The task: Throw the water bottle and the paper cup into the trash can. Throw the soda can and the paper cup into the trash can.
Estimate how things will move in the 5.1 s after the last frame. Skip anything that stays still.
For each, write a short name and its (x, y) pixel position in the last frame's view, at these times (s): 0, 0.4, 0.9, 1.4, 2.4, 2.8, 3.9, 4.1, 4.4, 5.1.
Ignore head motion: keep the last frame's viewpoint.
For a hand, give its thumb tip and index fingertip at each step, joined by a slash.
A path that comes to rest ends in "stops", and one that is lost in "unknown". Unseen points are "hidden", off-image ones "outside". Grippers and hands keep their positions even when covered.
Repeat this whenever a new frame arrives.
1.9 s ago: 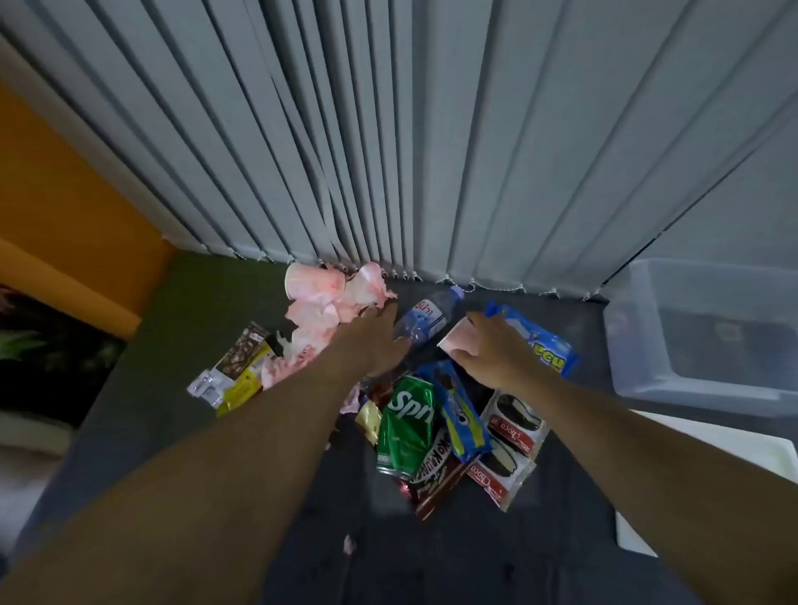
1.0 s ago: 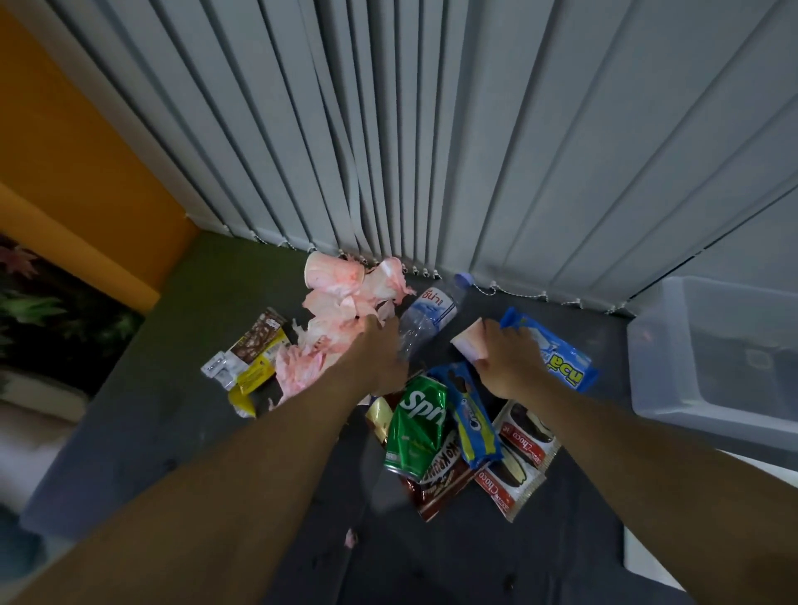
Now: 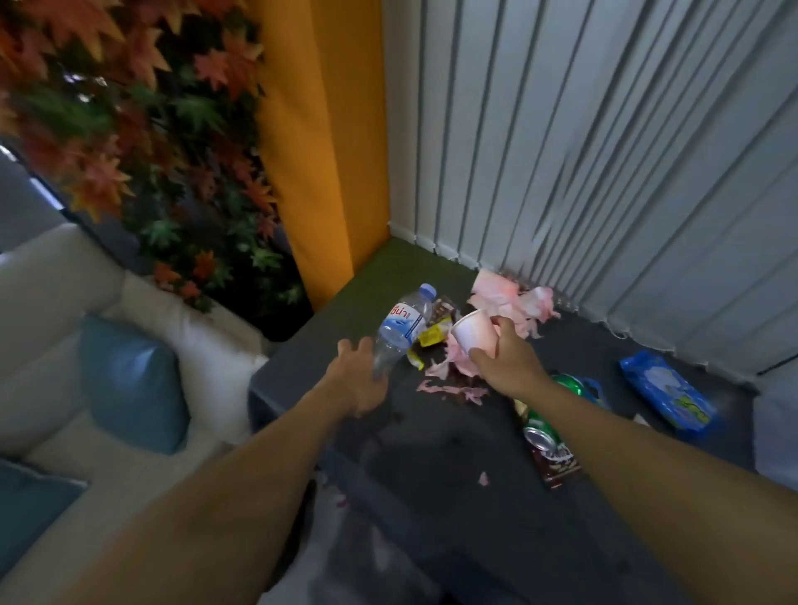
clear plastic water bottle: (400, 327) (251, 374) (147, 471) (187, 521) hidden hidden hidden hidden hidden hidden
pink paper cup: (476, 334) (313, 362) (203, 423) (236, 486) (176, 532) (141, 559) hidden hidden hidden hidden
left hand: (385, 373)/(369, 348) (245, 430)/(225, 404) (161, 511)/(137, 513) (200, 541)/(183, 556) (162, 507)/(140, 500) (122, 480)/(98, 462) (335, 356)/(315, 320) (408, 336)/(390, 301) (502, 333)/(483, 300) (573, 401)/(558, 358)
right hand: (473, 351)/(491, 323) (327, 373)/(344, 341) (221, 438)/(233, 404) (241, 497)/(250, 471) (193, 482)/(210, 452) (162, 454)/(187, 415) (376, 354)/(397, 320) (456, 341)/(471, 312) (551, 340)/(567, 314) (628, 414)/(653, 396)

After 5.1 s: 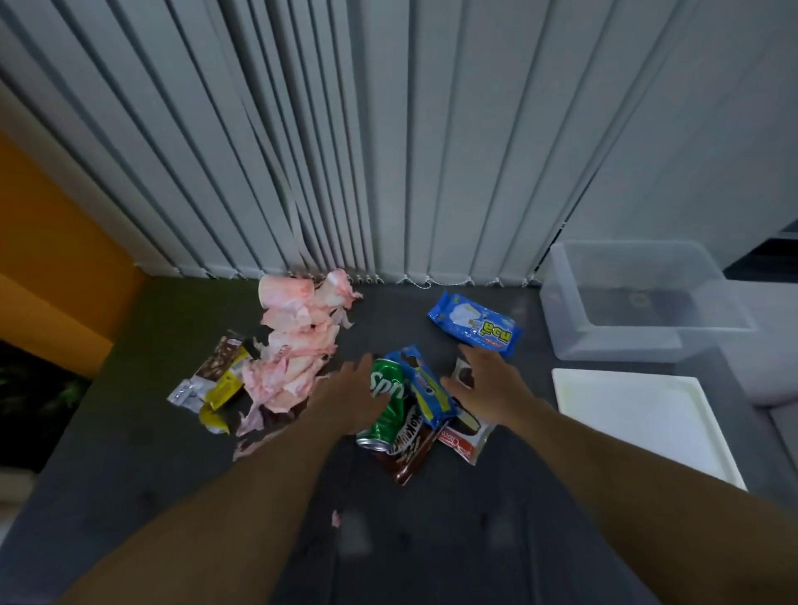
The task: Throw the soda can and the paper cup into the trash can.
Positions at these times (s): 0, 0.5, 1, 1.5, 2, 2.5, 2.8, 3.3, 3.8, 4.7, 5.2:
green Sprite can: (384, 404) (383, 411) (350, 403) (304, 406) (256, 378) (198, 329) (191, 327) (182, 329) (167, 380) outside outside
pink paper cup: (286, 293) (286, 293) (286, 293) (286, 293) (286, 293) (286, 293) (278, 298) (271, 296) (263, 312) (50, 511) outside
left hand: (390, 392)/(366, 350) (377, 418)/(355, 374) (347, 404)/(334, 380) (301, 407)/(283, 389) (256, 385)/(240, 371) (201, 337)/(184, 316) (192, 332)/(180, 315) (188, 336)/(174, 320) (174, 379)/(156, 371) outside outside
right hand: (441, 378)/(461, 344) (437, 399)/(457, 367) (421, 390)/(441, 352) (383, 386)/(399, 345) (340, 370)/(355, 328) (281, 308)/(292, 284) (280, 300)/(284, 281) (251, 322)/(277, 289) (253, 334)/(269, 296) (20, 566)/(41, 499) outside

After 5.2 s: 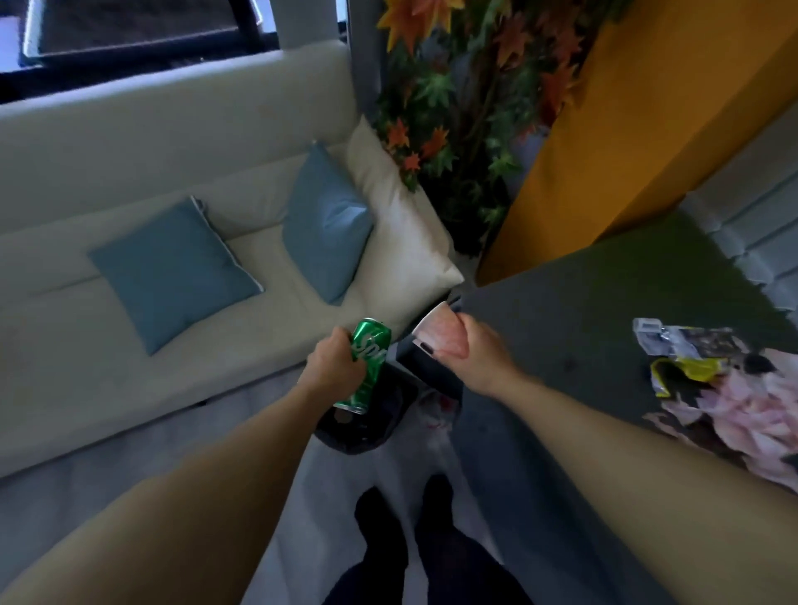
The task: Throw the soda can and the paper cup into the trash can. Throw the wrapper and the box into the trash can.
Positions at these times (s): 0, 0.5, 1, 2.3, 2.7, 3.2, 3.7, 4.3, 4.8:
green Sprite can: (364, 362) (345, 386) (347, 400) (353, 383) (353, 383) hidden hidden hidden hidden
pink paper cup: (441, 332) (398, 366) (384, 387) (363, 397) (363, 397) (363, 397) hidden hidden hidden
left hand: (359, 359)/(349, 345) (342, 386)/(330, 380) (347, 402)/(332, 396) (349, 314)/(336, 285) (417, 281)/(405, 245) (591, 278)/(575, 237) (786, 313)/(771, 267) outside outside
right hand: (433, 353)/(455, 317) (392, 377)/(409, 353) (380, 395)/(396, 373) (385, 316)/(407, 292) (463, 288)/(488, 263) (642, 307)/(667, 286) outside outside outside

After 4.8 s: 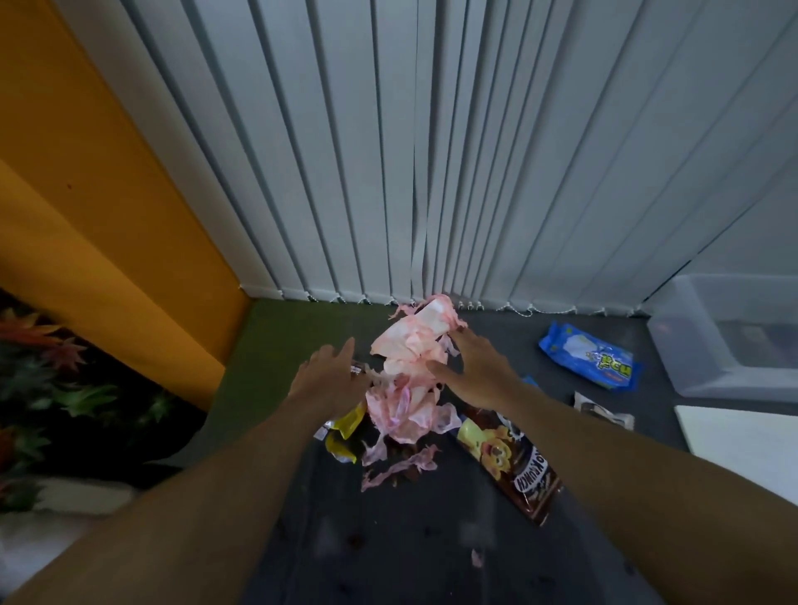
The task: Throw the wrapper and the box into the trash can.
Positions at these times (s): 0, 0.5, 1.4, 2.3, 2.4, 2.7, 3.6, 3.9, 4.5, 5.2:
yellow and brown wrappers: (345, 423) (347, 399) (349, 367) (332, 351) (333, 350) (332, 351) (313, 417) (306, 426) (291, 448) (324, 411)
crumpled pink tissue paper: (410, 380) (401, 387) (404, 382) (404, 368) (405, 369) (408, 372) (373, 435) (367, 440) (365, 459) (429, 383)
left hand: (370, 372)/(351, 335) (357, 431)/(339, 361) (348, 386)/(331, 342) (337, 368)/(314, 331) (338, 368)/(315, 331) (337, 371)/(315, 332) (320, 440)/(290, 397) (313, 449)/(282, 407) (302, 472)/(264, 429) (338, 434)/(295, 388)
right hand: (428, 362)/(449, 330) (389, 421)/(410, 367) (399, 423)/(417, 355) (394, 372)/(393, 352) (395, 375)/(393, 347) (409, 372)/(406, 343) (342, 473)/(352, 394) (348, 456)/(347, 413) (354, 469)/(339, 450) (418, 385)/(429, 374)

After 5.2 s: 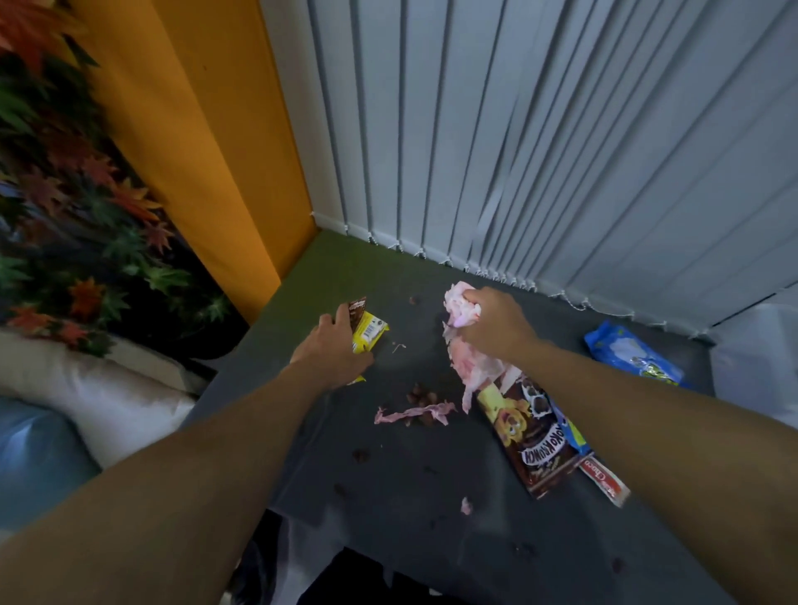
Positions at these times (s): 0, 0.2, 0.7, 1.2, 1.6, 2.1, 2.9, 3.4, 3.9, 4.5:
yellow and brown wrappers: (365, 329) (379, 329) (364, 340) (355, 357) (361, 350) (358, 348) (359, 341) (368, 342) (369, 355) (344, 368)
crumpled pink tissue paper: (466, 337) (478, 338) (456, 366) (451, 383) (459, 378) (456, 378) (458, 370) (463, 375) (438, 389) (425, 392)
left hand: (373, 353)/(344, 303) (385, 355)/(358, 301) (369, 366)/(342, 314) (360, 383)/(331, 335) (367, 374)/(337, 327) (362, 372)/(334, 324) (365, 366)/(337, 318) (373, 369)/(345, 317) (373, 380)/(346, 332) (352, 391)/(321, 345)
right hand: (458, 331)/(471, 324) (472, 335)/(478, 326) (456, 363)/(444, 338) (456, 375)/(444, 353) (465, 368)/(448, 343) (460, 365)/(447, 344) (462, 356)/(453, 328) (467, 361)/(449, 343) (424, 399)/(421, 363) (414, 376)/(415, 370)

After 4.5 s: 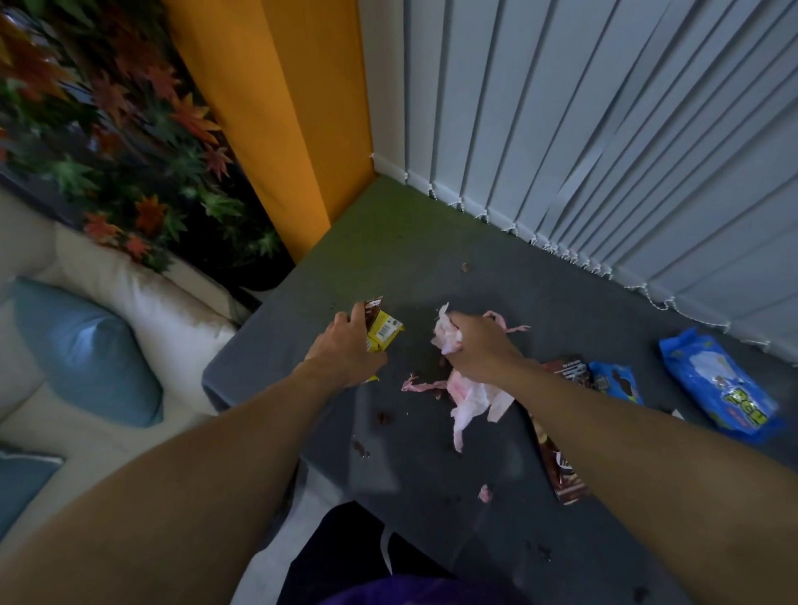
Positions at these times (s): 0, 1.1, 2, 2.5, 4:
yellow and brown wrappers: (380, 328) (375, 313) (324, 304) (142, 399) (244, 512)
crumpled pink tissue paper: (461, 369) (484, 349) (394, 352) (107, 471) (226, 482)
left hand: (385, 354)/(360, 300) (378, 342)/(351, 289) (307, 351)/(280, 278) (82, 471)/(36, 409) (193, 494)/(174, 504)
right hand: (452, 350)/(455, 344) (472, 325)/(481, 329) (385, 314)/(388, 314) (153, 399)/(145, 417) (214, 485)/(219, 468)

